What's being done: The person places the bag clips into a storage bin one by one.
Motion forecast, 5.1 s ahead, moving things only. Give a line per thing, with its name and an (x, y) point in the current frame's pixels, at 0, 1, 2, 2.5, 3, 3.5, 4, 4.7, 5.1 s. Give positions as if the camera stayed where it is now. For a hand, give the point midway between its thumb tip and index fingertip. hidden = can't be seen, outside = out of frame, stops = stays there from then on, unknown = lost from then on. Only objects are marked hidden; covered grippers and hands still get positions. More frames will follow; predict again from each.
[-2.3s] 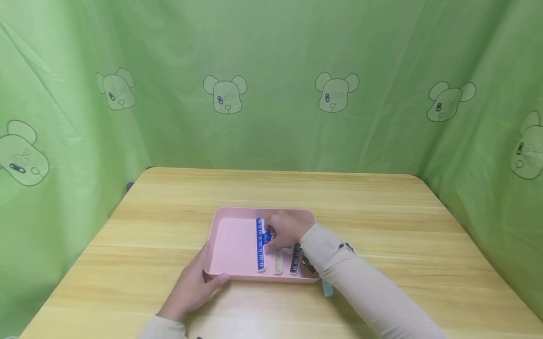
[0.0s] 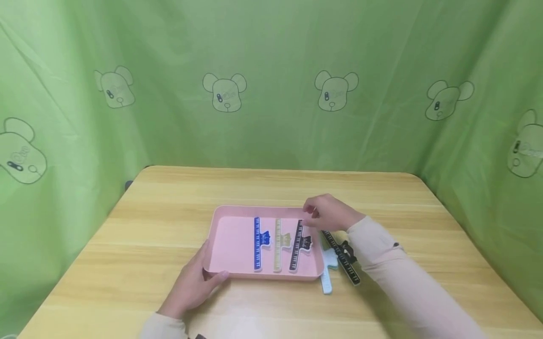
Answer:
black patterned bag clip: (342, 256) (342, 256) (341, 255) (342, 255) (348, 253) (347, 250) (345, 245) (342, 240) (341, 239)
right hand: (316, 217) (350, 239) (356, 248) (357, 249) (364, 247) (364, 246) (362, 240) (359, 236) (358, 234)

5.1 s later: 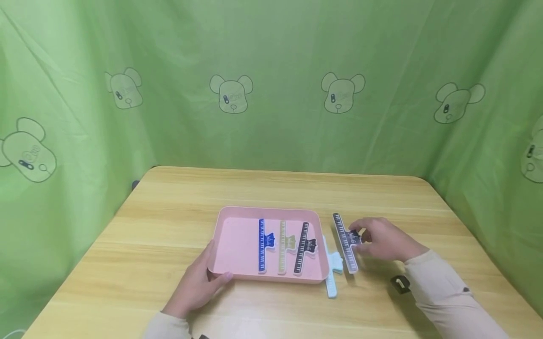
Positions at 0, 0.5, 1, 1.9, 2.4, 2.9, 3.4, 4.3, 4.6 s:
black patterned bag clip: (346, 242) (343, 240) (339, 241) (331, 242) (327, 241) (324, 240) (325, 234) (321, 231) (319, 230)
right hand: (364, 237) (360, 237) (356, 236) (348, 237) (344, 237) (341, 236) (343, 232) (339, 228) (336, 228)

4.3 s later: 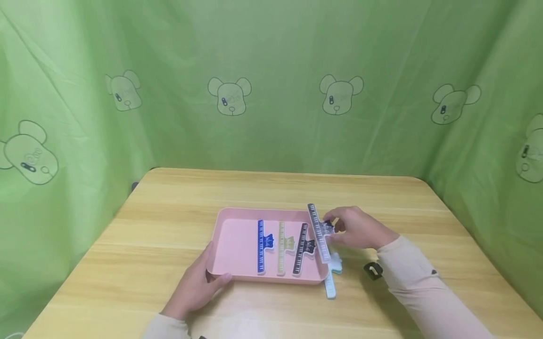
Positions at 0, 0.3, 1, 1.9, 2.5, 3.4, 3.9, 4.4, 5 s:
black patterned bag clip: (320, 232) (317, 231) (313, 231) (312, 233) (305, 230) (296, 229) (292, 228) (287, 228) (280, 228)
right hand: (338, 229) (335, 228) (330, 229) (330, 230) (321, 229) (313, 225) (308, 226) (304, 225) (297, 226)

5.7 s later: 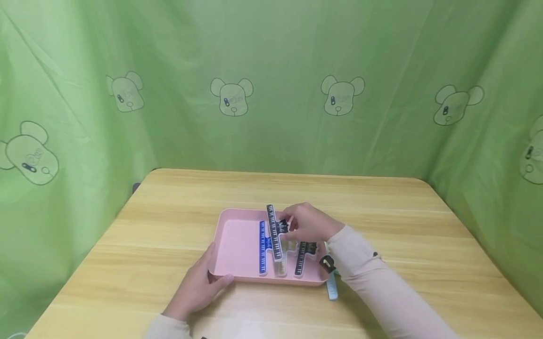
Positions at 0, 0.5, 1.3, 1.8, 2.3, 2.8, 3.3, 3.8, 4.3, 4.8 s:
black patterned bag clip: (276, 231) (270, 233) (264, 235) (261, 238) (256, 239) (252, 244) (249, 244) stops
right hand: (292, 229) (286, 230) (280, 233) (277, 237) (273, 237) (269, 241) (266, 241) stops

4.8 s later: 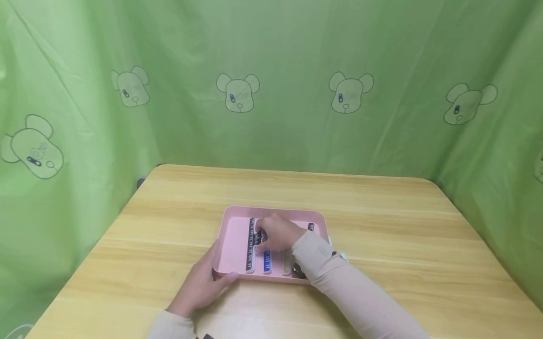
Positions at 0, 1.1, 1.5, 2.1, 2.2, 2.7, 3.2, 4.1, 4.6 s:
light blue bag clip: (347, 290) (347, 290) (347, 290) (347, 290) (347, 290) (347, 290) (347, 290) (346, 259) (348, 255)
right hand: (269, 241) (276, 235) (288, 231) (319, 226) (325, 228) (347, 235) (351, 249) (356, 254) (357, 250)

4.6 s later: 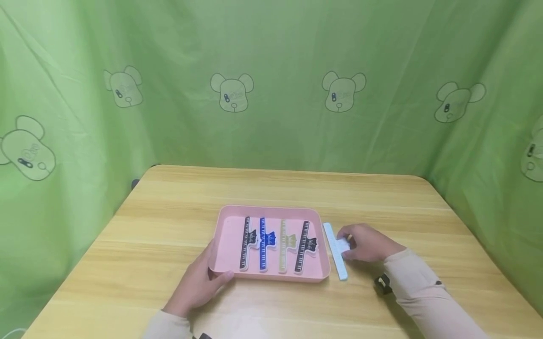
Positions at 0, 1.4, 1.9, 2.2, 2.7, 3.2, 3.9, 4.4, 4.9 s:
light blue bag clip: (338, 250) (339, 242) (339, 241) (339, 239) (340, 236) (339, 232) (333, 230) (328, 229) (322, 230)
right hand: (352, 247) (355, 240) (356, 238) (354, 236) (355, 231) (355, 228) (349, 226) (345, 225) (341, 224)

